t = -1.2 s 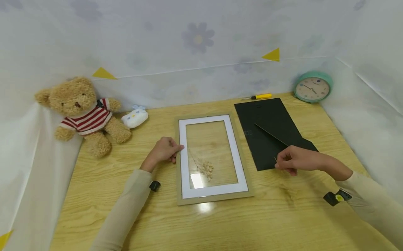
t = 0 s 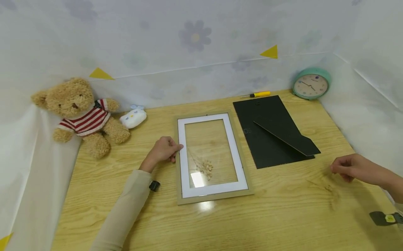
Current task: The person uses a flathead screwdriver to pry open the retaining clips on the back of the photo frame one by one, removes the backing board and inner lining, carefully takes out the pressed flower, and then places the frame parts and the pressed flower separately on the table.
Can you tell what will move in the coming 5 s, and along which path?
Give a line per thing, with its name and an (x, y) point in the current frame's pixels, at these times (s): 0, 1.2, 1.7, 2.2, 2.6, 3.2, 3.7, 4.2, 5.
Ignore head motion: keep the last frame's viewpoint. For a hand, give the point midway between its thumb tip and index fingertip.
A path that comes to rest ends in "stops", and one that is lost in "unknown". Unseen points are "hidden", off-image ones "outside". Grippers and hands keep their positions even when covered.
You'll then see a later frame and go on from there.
thin pressed flower sprig: (329, 187) (319, 196) (321, 201) stops
branched pressed flower sprig: (205, 165) (205, 165) (205, 165) (205, 165) (205, 165) (206, 166) (207, 164) (215, 155) (264, 163)
right hand: (333, 170) (314, 178) (306, 159) (244, 129) (208, 133) (196, 154) (199, 150) (208, 140) (260, 149)

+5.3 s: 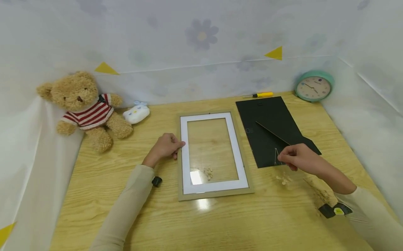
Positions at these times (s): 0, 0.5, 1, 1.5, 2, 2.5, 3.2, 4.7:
branched pressed flower sprig: (282, 176) (305, 197) (309, 201) (312, 204) stops
small pressed flower sprig: (208, 172) (208, 172) (208, 172) (208, 172) (208, 172) (208, 172) hidden (217, 174)
right hand: (281, 160) (303, 180) (305, 187) (305, 188) (296, 171) (237, 149) (197, 168) (214, 163)

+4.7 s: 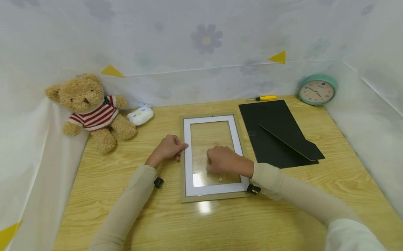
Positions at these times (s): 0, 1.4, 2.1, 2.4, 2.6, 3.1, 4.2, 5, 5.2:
small pressed flower sprig: (220, 176) (301, 205) (299, 210) (299, 210) (299, 210) hidden hidden hidden hidden
right hand: (217, 165) (301, 190) (300, 201) (299, 198) (297, 192) (259, 167) (242, 158) stops

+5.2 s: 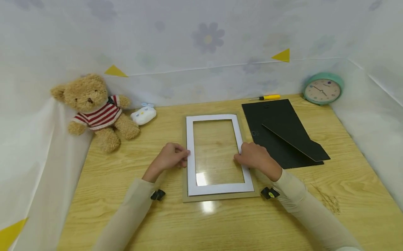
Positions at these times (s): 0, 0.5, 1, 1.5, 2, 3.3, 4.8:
white mat board: (218, 154) (218, 152) (205, 152) (171, 176) (139, 193) (123, 201) (122, 203)
left hand: (191, 154) (191, 154) (176, 154) (141, 178) (106, 197) (95, 203) (182, 146)
right hand: (244, 157) (244, 158) (248, 158) (251, 160) stops

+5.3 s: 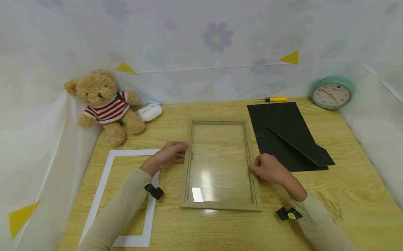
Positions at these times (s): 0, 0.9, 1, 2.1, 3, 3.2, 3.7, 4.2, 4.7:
wooden photo frame: (220, 163) (220, 167) (220, 167) (221, 172) (223, 192) (224, 195) (226, 199) (223, 203) hidden
clear plastic pane: (220, 162) (220, 166) (220, 166) (220, 168) (222, 185) (221, 188) (210, 188) (205, 172) hidden
left hand: (190, 145) (193, 148) (193, 148) (194, 152) (198, 166) (199, 168) (179, 158) (183, 147) unknown
right hand: (257, 169) (257, 176) (256, 176) (258, 179) (263, 199) (264, 205) (266, 209) (264, 215) unknown

